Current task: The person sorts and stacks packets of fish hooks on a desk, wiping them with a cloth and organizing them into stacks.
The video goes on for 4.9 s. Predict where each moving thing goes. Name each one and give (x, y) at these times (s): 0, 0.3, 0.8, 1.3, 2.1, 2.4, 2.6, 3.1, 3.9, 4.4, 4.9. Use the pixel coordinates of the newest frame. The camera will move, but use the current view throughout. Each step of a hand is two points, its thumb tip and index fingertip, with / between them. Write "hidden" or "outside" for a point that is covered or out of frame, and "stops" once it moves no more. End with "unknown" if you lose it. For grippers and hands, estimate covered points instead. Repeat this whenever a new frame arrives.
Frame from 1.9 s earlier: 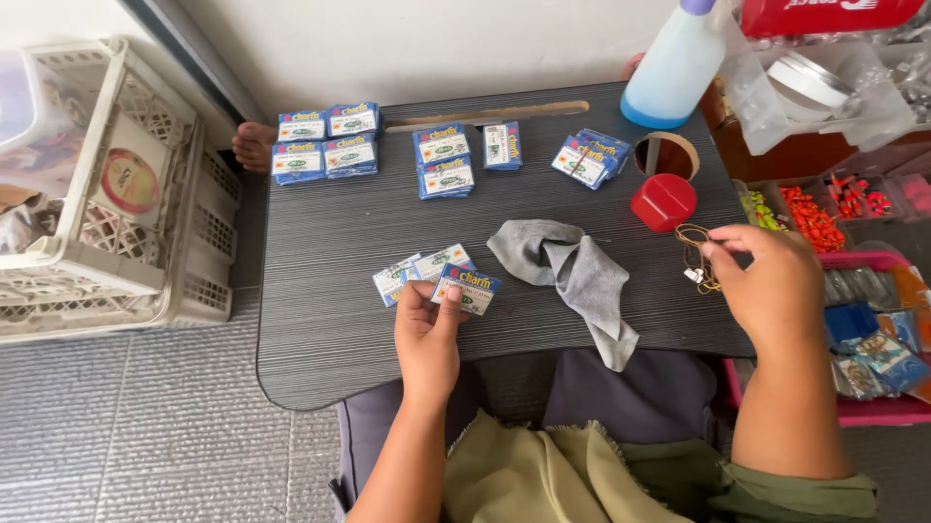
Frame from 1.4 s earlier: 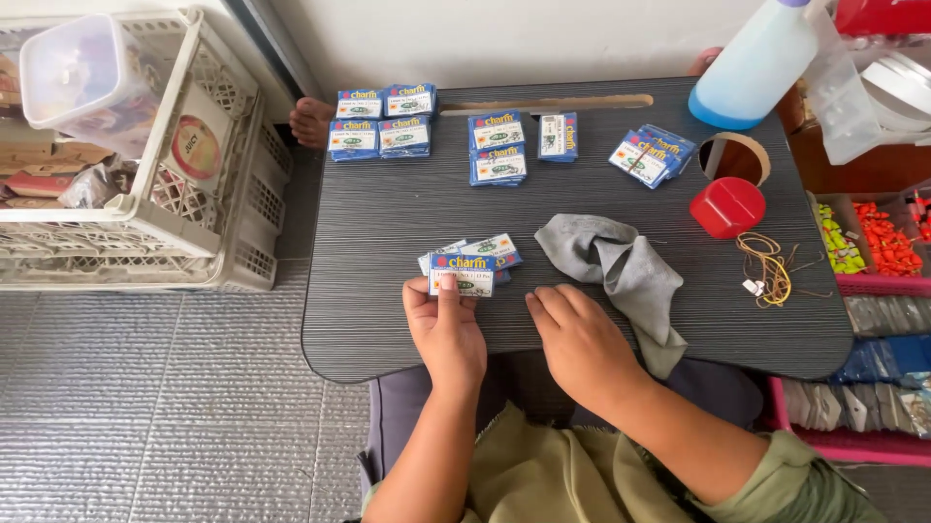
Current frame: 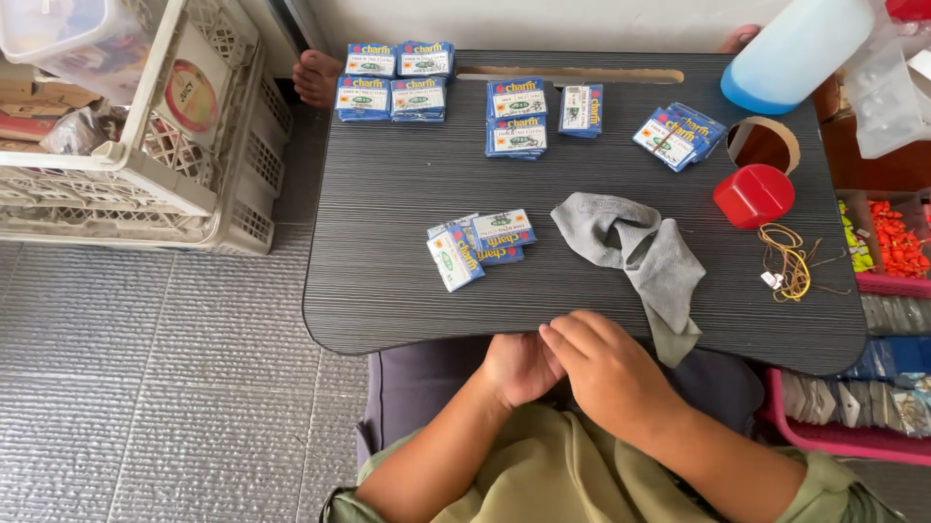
gray cloth: (640, 254) (640, 254) (640, 254) (640, 254) (640, 254) (640, 254) (640, 254) (640, 254) (640, 254) (668, 216) (649, 240)
blue and white hook packet: (454, 259) (454, 259) (454, 259) (454, 259) (489, 285) (525, 285) (549, 292) (596, 293) (551, 248) (613, 275) (592, 276)
left hand: (565, 348)/(595, 353) (558, 346)/(581, 342) (878, 272)/(837, 274) (735, 297)/(740, 255) (498, 292)/(489, 280) (543, 296)/(543, 289) (565, 301)/(566, 298) (615, 300)/(608, 300) (539, 259)/(533, 254) (608, 299)/(623, 301) (591, 293)/(602, 251)
right hand: (574, 344)/(547, 324) (613, 352)/(574, 333) outside (818, 306)/(812, 291) (516, 284)/(513, 270) (563, 291)/(564, 277) (589, 298)/(589, 284) (646, 292)/(640, 291) (623, 256)/(641, 200) (637, 220)/(653, 241) (619, 279)/(643, 286)

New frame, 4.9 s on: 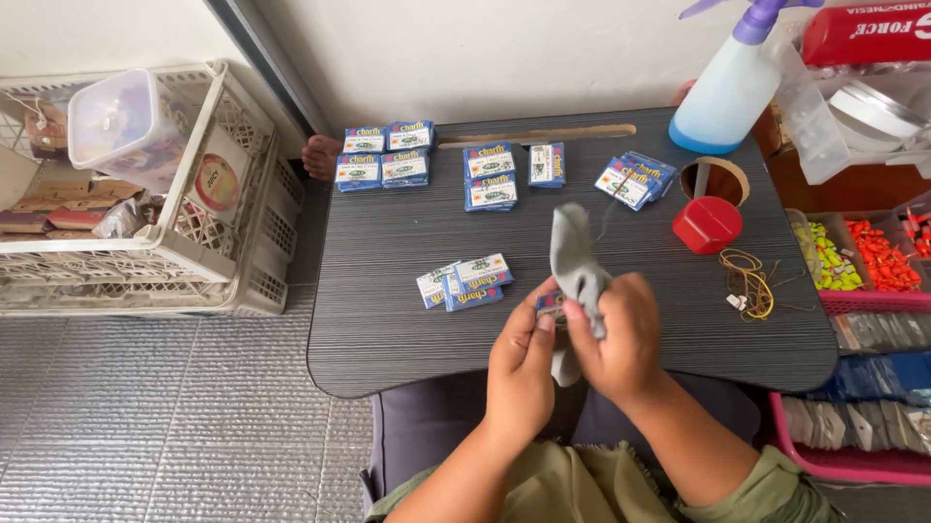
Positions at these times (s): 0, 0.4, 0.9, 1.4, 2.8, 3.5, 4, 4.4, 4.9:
gray cloth: (577, 270) (639, 278) (539, 333) (518, 427) (592, 302) (600, 296) (528, 338) (521, 339) (630, 329)
blue and white hook packet: (551, 307) (555, 318) (491, 322) (425, 326) (356, 306) stops
blue and white hook packet: hidden hidden hidden hidden (609, 276) (568, 314) (509, 335) (496, 340) (424, 326)
left hand: (549, 321)/(558, 284) (530, 319)/(550, 298) (518, 304)/(557, 265) (423, 287)/(436, 278) (576, 303)/(593, 275) (537, 302)/(566, 287) (483, 310)/(533, 256) (479, 327)/(521, 278) (465, 297)/(426, 256)
right hand: (572, 307)/(594, 312) (663, 279)/(665, 278) (527, 335)/(535, 335) (548, 376)/(538, 369) (580, 306)/(601, 294) (609, 292)/(618, 275) (526, 341)/(531, 329) (524, 332)/(532, 322) (660, 293)/(662, 288)

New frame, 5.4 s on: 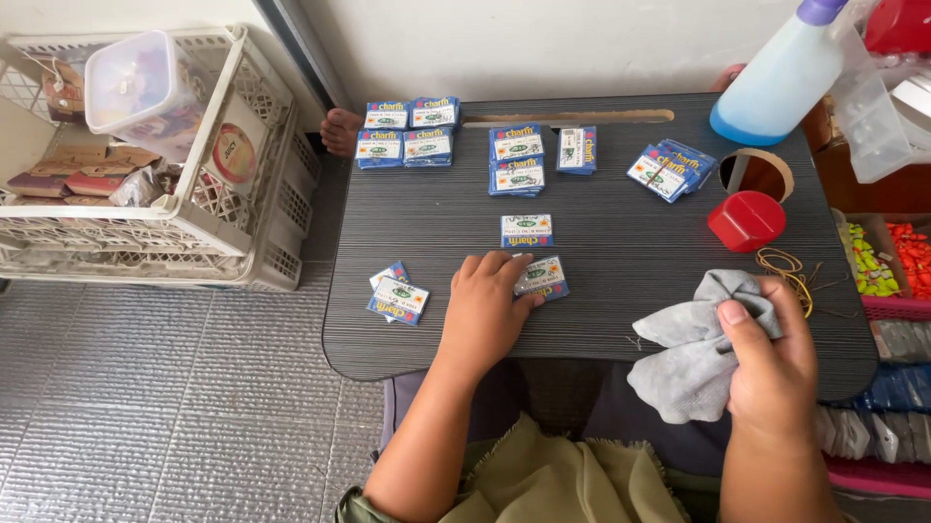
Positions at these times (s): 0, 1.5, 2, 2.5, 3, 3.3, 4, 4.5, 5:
gray cloth: (698, 343) (644, 307) (576, 348) (583, 349) (658, 347) (665, 356) (693, 346) (693, 349) (615, 324)
blue and white hook packet: hidden (608, 295) (579, 311) (554, 340) (437, 315) stops
blue and white hook packet: hidden hidden hidden hidden (543, 287) (543, 287) (578, 278) (568, 278) (594, 289)
left hand: (537, 298)/(526, 257) (575, 312)/(596, 276) (550, 299)/(593, 251) (533, 310)/(573, 260) (485, 295)/(439, 247) (548, 308)/(540, 271) (568, 311)/(570, 257) (562, 303)/(558, 261) (598, 300)/(622, 262)
right hand: (731, 308)/(733, 297) (662, 264)/(664, 263) (565, 330)/(581, 320) (575, 326)/(590, 322) (670, 310)/(682, 308) (678, 318)/(688, 316) (708, 310)/(716, 306) (701, 309)/(709, 307) (598, 313)/(617, 309)

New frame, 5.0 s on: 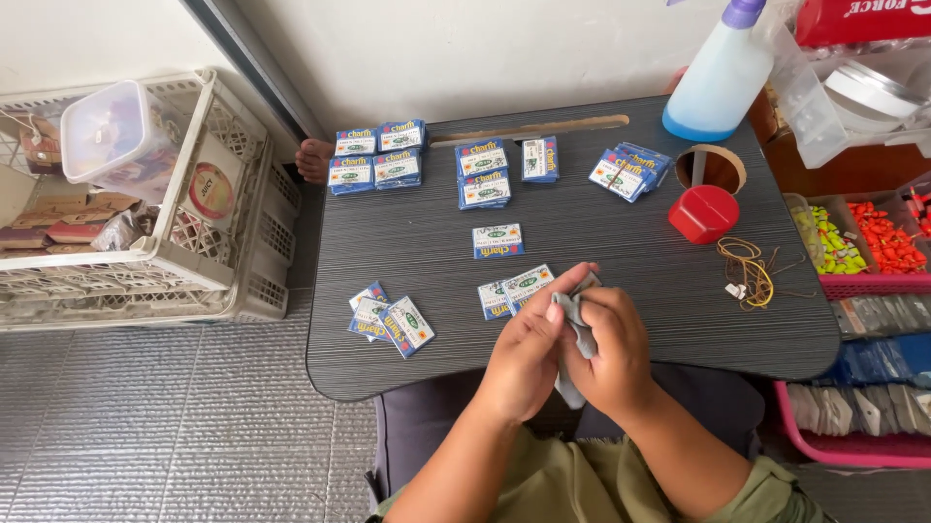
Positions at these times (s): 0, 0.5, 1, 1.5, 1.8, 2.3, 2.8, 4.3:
gray cloth: (576, 327) (604, 307) (592, 318) (534, 393) (564, 367) (676, 371) (700, 362) (558, 342)
blue and white hook packet: (549, 295) (576, 306) (558, 318) (529, 346) (505, 345) (387, 318) stops
blue and white hook packet: hidden hidden hidden hidden hidden (519, 290) (529, 287) (549, 314)
left hand: (556, 305)/(579, 267) (566, 318)/(574, 274) (536, 306)/(562, 293) (505, 310)/(562, 265) (495, 299)/(519, 274) (503, 299)/(470, 263) (529, 302)/(518, 282) (538, 307)/(569, 283)
right hand: (559, 317)/(577, 312) (591, 293)/(613, 288) (591, 302)/(600, 290) (530, 376)/(541, 368) (567, 337)/(576, 332) (709, 326)/(697, 307) (736, 302)/(701, 289) (555, 328)/(571, 322)

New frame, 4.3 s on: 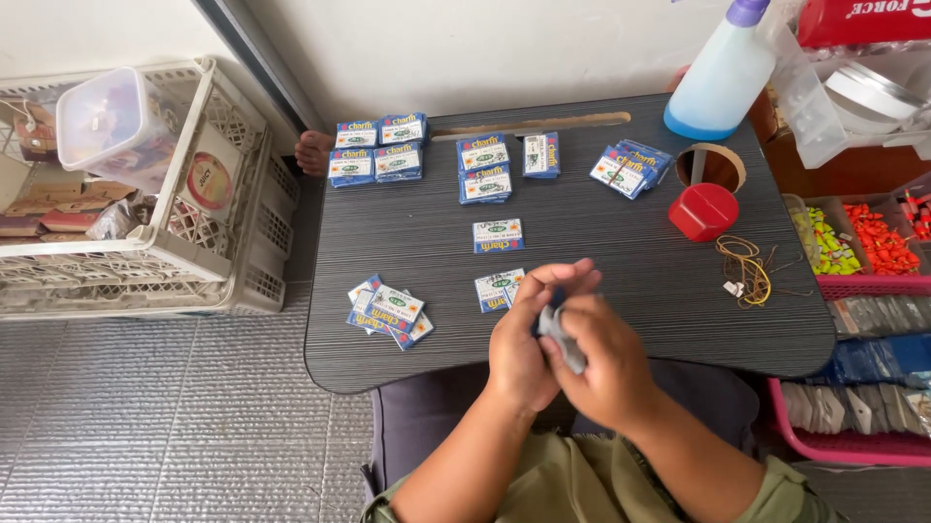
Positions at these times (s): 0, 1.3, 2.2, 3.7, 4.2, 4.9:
gray cloth: (559, 334) (643, 365) (661, 349) (678, 337) (684, 349) (587, 307)
blue and white hook packet: (550, 307) hidden (426, 344) hidden hidden hidden
blue and white hook packet: (498, 235) (498, 235) (626, 303) (417, 304) (430, 322) (430, 322)
left hand: (539, 299)/(571, 276) (471, 264)/(443, 232) (598, 314)/(627, 281) (446, 295)/(412, 249) (541, 304)/(522, 274) (565, 281)/(587, 250)
right hand: (556, 320)/(572, 315) (655, 346)/(655, 324) (662, 330)/(668, 316) (700, 294)/(711, 286) (702, 311)/(713, 299) (580, 294)/(600, 290)

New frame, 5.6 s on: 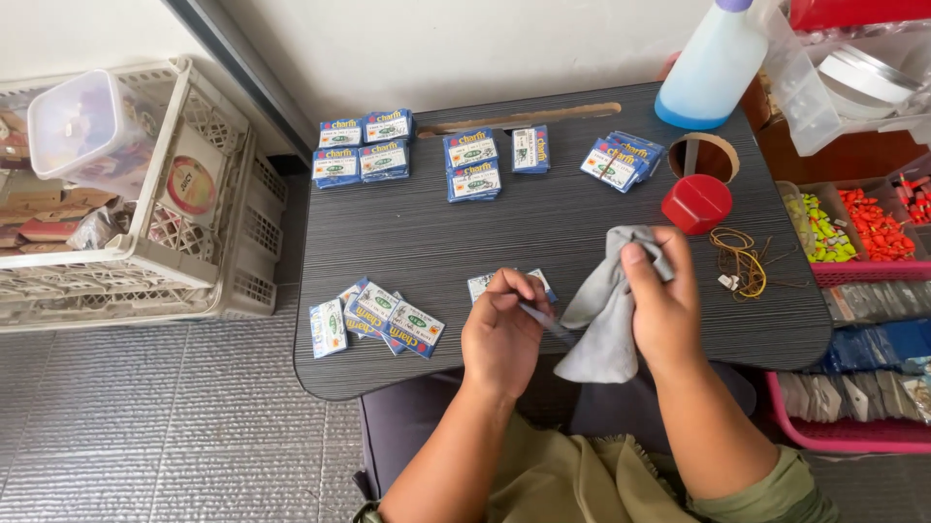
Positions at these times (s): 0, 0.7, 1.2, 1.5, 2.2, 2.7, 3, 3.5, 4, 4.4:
gray cloth: (611, 308) (563, 344) (666, 326) (674, 330) (579, 298) (578, 306) (564, 328) (544, 349) (554, 335) (636, 335)
blue and white hook packet: (547, 321) (516, 332) (437, 327) (392, 324) stops
blue and white hook packet: hidden hidden (524, 293) (530, 284) (576, 272) (582, 278) (568, 289) (538, 318) (518, 335) (475, 324)
left hand: (520, 297)/(536, 289) (480, 275)/(529, 257) (472, 278)/(439, 250) (531, 299)/(516, 279) (558, 299)/(574, 261) (542, 299)/(572, 271) (540, 305)/(559, 276) (509, 295)/(576, 264) (492, 296)/(547, 256) (431, 281)/(390, 252)
right hand: (611, 263)/(616, 255) (572, 301)/(583, 295) (712, 289)/(724, 281) (711, 294)/(724, 286) (566, 295)/(587, 290) (562, 298)/(582, 294) (546, 323)/(566, 316) (537, 342)/(549, 334) (548, 309)/(562, 304) (662, 295)/(668, 288)

